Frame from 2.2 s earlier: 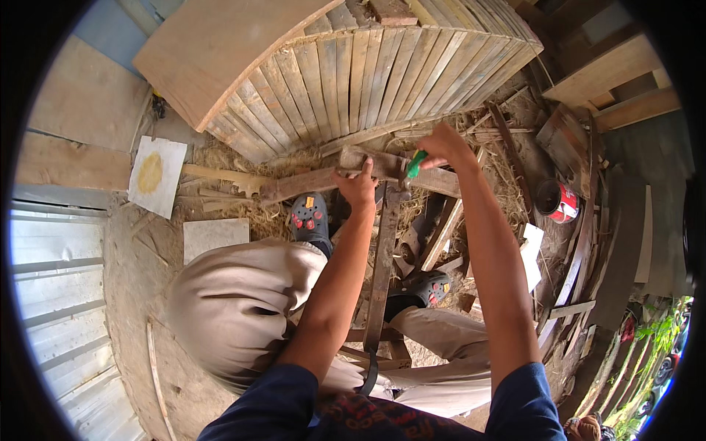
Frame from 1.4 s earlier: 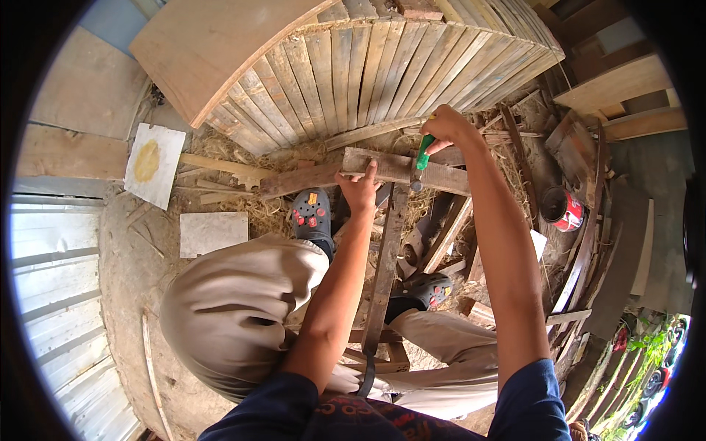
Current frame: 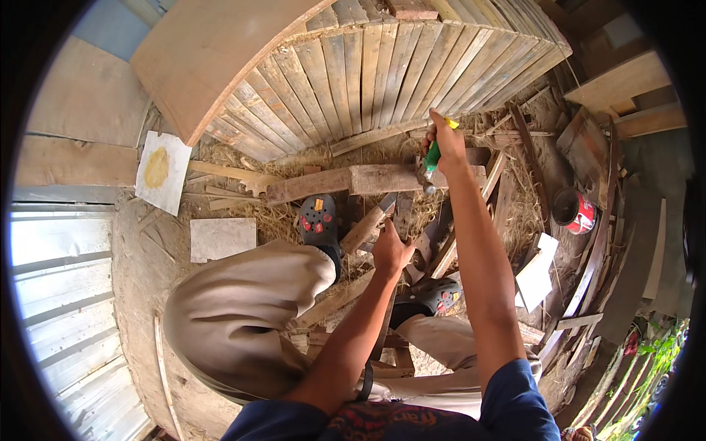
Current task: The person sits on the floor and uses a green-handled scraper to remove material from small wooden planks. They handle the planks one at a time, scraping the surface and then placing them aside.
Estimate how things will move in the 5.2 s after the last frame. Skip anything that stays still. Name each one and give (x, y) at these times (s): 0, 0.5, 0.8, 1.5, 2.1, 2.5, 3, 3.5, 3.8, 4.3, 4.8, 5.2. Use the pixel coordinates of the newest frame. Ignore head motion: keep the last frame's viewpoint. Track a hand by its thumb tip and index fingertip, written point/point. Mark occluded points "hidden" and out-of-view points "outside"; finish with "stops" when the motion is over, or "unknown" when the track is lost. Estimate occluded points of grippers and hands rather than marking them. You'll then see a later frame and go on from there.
green-handled claw hammer: (434, 154) (432, 163) (430, 167) (513, 265) (517, 304) (519, 306) (491, 294) (496, 279) (484, 282) (464, 285) (465, 286) (458, 287)
short wooden plank: (414, 178) (414, 178) (416, 177) (419, 186) (477, 202) (500, 307) stops
long dark wooden plank: (395, 270) (401, 266) (400, 260) (405, 293) (405, 293) (405, 293) (389, 259) (443, 266) (440, 255) (413, 247) (376, 253) (380, 251)
left hand: (412, 240)/(387, 221) (411, 242)/(387, 223) (411, 243)/(389, 227) (407, 226)/(373, 200) (412, 176)/(389, 169) (443, 237)/(430, 228) (393, 225)/(375, 216) (407, 201)/(431, 214) (408, 200)/(424, 205) (411, 195)/(390, 186) (356, 197)/(375, 203) (370, 207)/(392, 228)
right hand: (433, 114)/(434, 130) (448, 125)/(442, 134) (427, 143)/(426, 160) (507, 245)/(503, 265) (520, 286)/(511, 298) (523, 289)/(512, 300) (496, 281)/(486, 290) (511, 279)/(497, 267) (491, 281)/(485, 278) (465, 276)/(461, 282) (466, 278)/(461, 280) (458, 280)/(454, 286)

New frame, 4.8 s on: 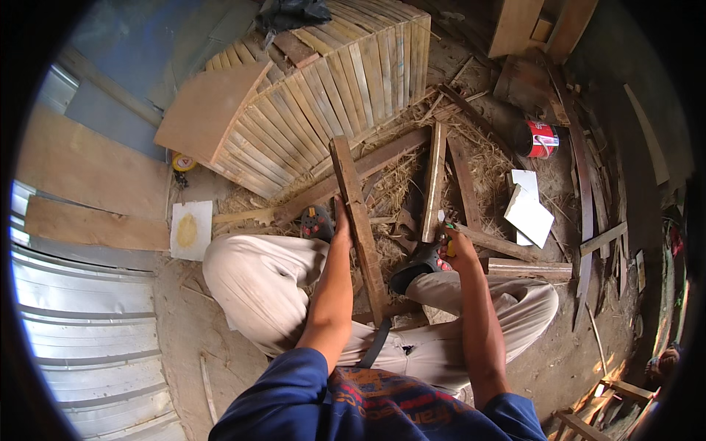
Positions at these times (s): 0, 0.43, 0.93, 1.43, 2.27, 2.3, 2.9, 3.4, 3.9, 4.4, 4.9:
green-handled claw hammer: (450, 234) (446, 239) (440, 240) (470, 234) (505, 256) (506, 253) (517, 239) (497, 224) (431, 237) (394, 258) (394, 268)
short wooden plank: (496, 245) (496, 245) (496, 245) (496, 245) (492, 245) (494, 242) (490, 232) (402, 229) (364, 237) (382, 234) (364, 216)
long dark wooden plank: (360, 228) (367, 230) (375, 242) stops
left hand: (334, 195)/(357, 202) (353, 205)/(376, 215) (353, 219)/(365, 226) (341, 181)/(327, 175) (446, 253)/(458, 229) (446, 251)/(458, 230) (472, 231)/(465, 215) (368, 189)/(364, 184) (316, 222)/(320, 225) (367, 243)/(350, 219) (353, 240)/(332, 221)
right hand: (446, 226)/(445, 231) (442, 232)/(442, 240) (437, 234)/(437, 242) (467, 229)/(465, 234) (501, 255)/(497, 259) (501, 254)/(497, 257) (515, 240)/(510, 242) (495, 229)/(491, 231) (428, 244)/(428, 251) (393, 264)/(393, 263) (384, 278)/(388, 263)

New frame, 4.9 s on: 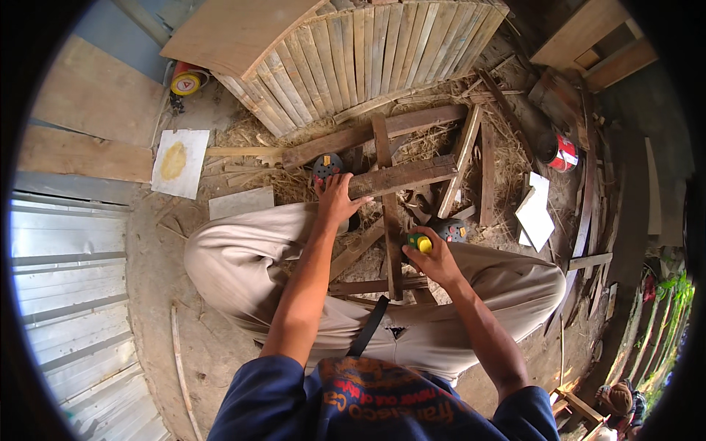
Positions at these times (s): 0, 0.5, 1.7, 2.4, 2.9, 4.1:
green-handled claw hammer: (418, 240) (404, 180) (388, 161) (386, 169) (383, 170) (382, 164)
short wooden plank: (395, 179) (382, 183) stops
left hand: (369, 200)/(350, 175) (368, 200)/(352, 171) (367, 202)/(352, 172) (388, 133)/(368, 123) (393, 135)/(388, 117) (393, 134)/(390, 118)
right hand: (406, 249)/(411, 233) (405, 164)/(409, 163) (393, 123)/(384, 143) (388, 128)/(382, 145) (390, 141)/(386, 158) (373, 156)/(375, 163)

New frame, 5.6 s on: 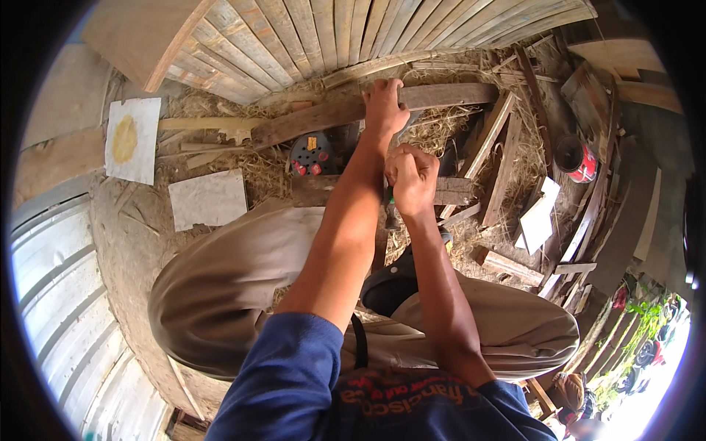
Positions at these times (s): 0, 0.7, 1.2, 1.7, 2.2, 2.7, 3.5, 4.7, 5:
green-handled claw hammer: (392, 194) (387, 191) (394, 166) (398, 140) (398, 142) (452, 170) (397, 144) (390, 150) (400, 159)
left hand: (402, 105)/(400, 84) (403, 96)/(386, 76) (368, 203)/(344, 179) (367, 205)/(351, 167) (368, 200)/(352, 159) (367, 203)/(351, 162) (357, 206)/(352, 160) (356, 209)/(352, 166) (362, 211)/(354, 173)
right hand: (398, 154)/(392, 170) (389, 140)/(385, 163) (390, 104)/(390, 124) (395, 86)/(396, 103) (389, 88)/(385, 108) (460, 105)/(458, 124) (383, 97)/(384, 110) (393, 85)/(389, 105) (410, 95)/(401, 113)

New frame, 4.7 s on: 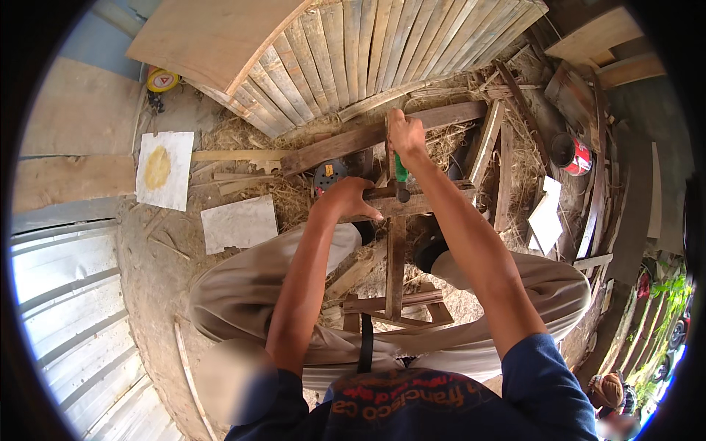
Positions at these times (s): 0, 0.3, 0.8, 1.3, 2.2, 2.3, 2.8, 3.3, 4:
green-handled claw hammer: (400, 168) (410, 171) (404, 175) (403, 161) (396, 152) (395, 156) (399, 160) (404, 154) (409, 149)
short wooden plank: (397, 204) (400, 207) (403, 210) (394, 191) (391, 190) (391, 190) (390, 188) (388, 179) (396, 176)
left hand: (376, 220)/(370, 185) (382, 221)/(372, 191) (383, 229)/(379, 200) (376, 206)/(376, 177) (376, 209)/(378, 179) (377, 208)/(378, 177) (382, 203)/(371, 176) (390, 195)/(378, 172) (389, 189)/(383, 170)
right hand: (396, 112)/(395, 129) (410, 117)/(406, 132) (403, 118)/(397, 139) (401, 107)/(397, 127) (387, 103)/(384, 121) (390, 102)/(385, 123) (401, 106)/(392, 123) (405, 101)/(402, 117) (405, 99)/(403, 114)

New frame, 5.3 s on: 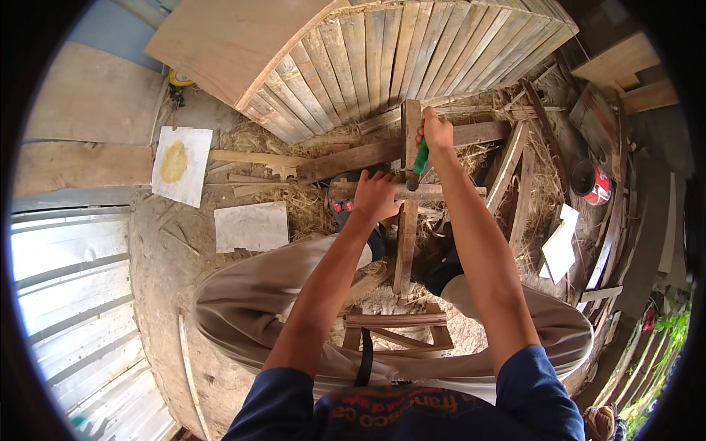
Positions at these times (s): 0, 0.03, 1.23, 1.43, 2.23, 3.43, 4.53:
green-handled claw hammer: (420, 159) (419, 159) (417, 192) stops
left hand: (399, 201)/(396, 182) (398, 200)/(395, 182) (417, 122)/(421, 116) (417, 120)/(420, 116) (416, 121)/(417, 116) (420, 121)/(419, 118) (416, 121)/(415, 113)
right hand: (426, 110)/(424, 125) (423, 110)/(422, 124) (419, 141)/(411, 154) (417, 141)/(410, 154) (421, 150)/(418, 162) (427, 152)/(424, 163) (415, 140)/(413, 155)

